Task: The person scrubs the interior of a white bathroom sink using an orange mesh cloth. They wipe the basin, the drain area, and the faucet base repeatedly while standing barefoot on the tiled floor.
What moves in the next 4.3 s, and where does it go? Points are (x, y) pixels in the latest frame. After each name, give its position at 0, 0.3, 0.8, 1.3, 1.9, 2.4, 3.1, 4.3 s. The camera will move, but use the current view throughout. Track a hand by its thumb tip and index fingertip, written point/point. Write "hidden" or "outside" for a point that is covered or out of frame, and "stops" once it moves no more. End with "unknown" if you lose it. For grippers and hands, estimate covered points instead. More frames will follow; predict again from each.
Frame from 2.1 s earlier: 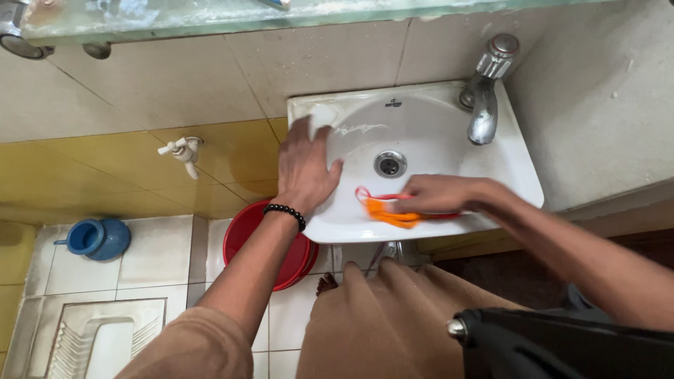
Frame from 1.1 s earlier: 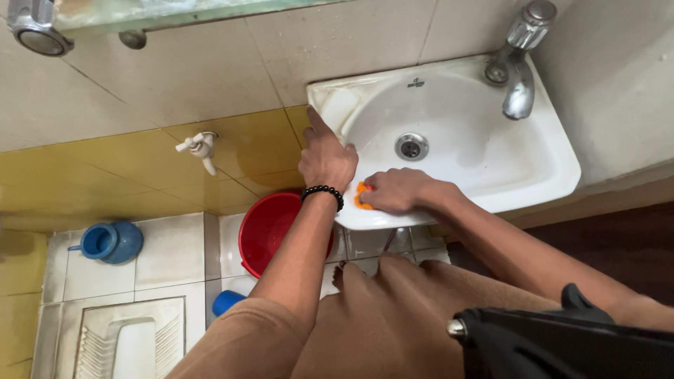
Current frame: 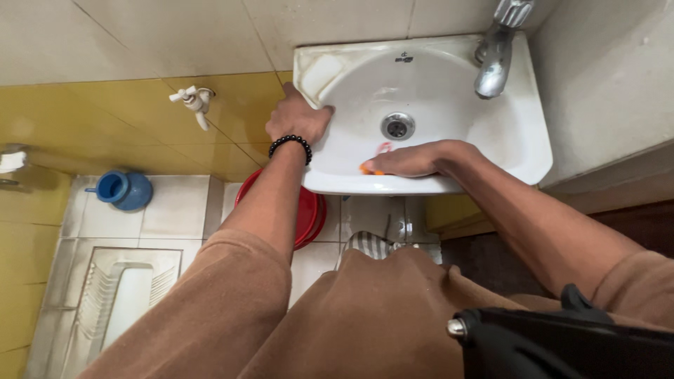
orange and red mesh cloth: (377, 168) (429, 171) (439, 168) (435, 171) (393, 169) (406, 171) (413, 166) (414, 159)
right hand: (369, 167)/(370, 170) (408, 168)/(412, 169) (423, 168)/(426, 166) (413, 166)/(424, 158) (386, 165)/(396, 161) (381, 157)/(396, 169) (393, 159)/(405, 159) (389, 165)/(403, 151)

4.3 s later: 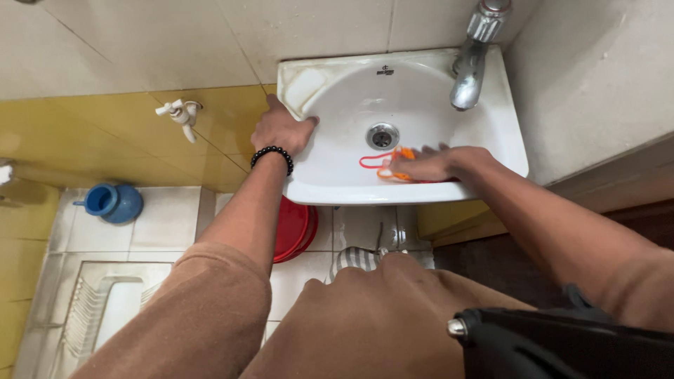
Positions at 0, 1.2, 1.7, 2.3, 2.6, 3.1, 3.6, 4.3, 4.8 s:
orange and red mesh cloth: (405, 166) (406, 181) (424, 170) (408, 164) (422, 186) (398, 185) (486, 80) (466, 80) (467, 94)
right hand: (381, 172)/(394, 158) (384, 171)/(402, 167) (399, 180)/(409, 168) (399, 179)/(406, 157) (398, 178)/(403, 174) (380, 187)/(373, 180) (516, 64)/(512, 57) (451, 109)/(504, 64) (459, 143)/(506, 85)

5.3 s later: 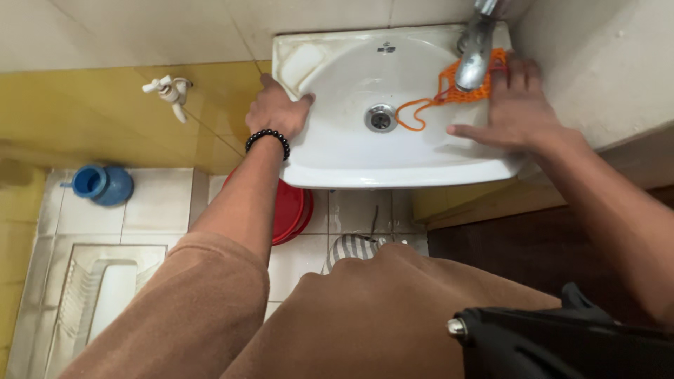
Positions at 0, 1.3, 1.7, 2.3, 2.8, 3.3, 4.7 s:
orange and red mesh cloth: (465, 82) (366, 147) (273, 70) (276, 50) (291, 50) (343, 37) (367, 109)
left hand: (313, 97)/(270, 83) (295, 114)/(265, 102) (298, 102)/(269, 100) (297, 105)/(271, 96) (290, 108)/(260, 96) (288, 110)/(256, 97) (294, 109)/(265, 97)
right hand: (455, 132)/(502, 65) (352, 159)/(361, 146) (266, 58)/(271, 57) (273, 73)/(267, 65) (301, 72)/(290, 58) (343, 41)/(338, 40) (364, 133)/(354, 111)

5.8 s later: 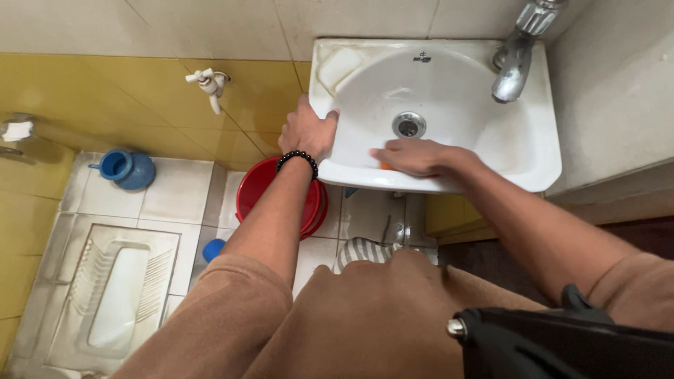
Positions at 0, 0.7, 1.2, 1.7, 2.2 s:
orange and red mesh cloth: (390, 165) (413, 181) (417, 185) (393, 180) (374, 162)
right hand: (373, 155)/(388, 160) (392, 171)/(377, 169) (400, 173)/(405, 178) (387, 173)/(392, 176) (364, 161)/(380, 166)

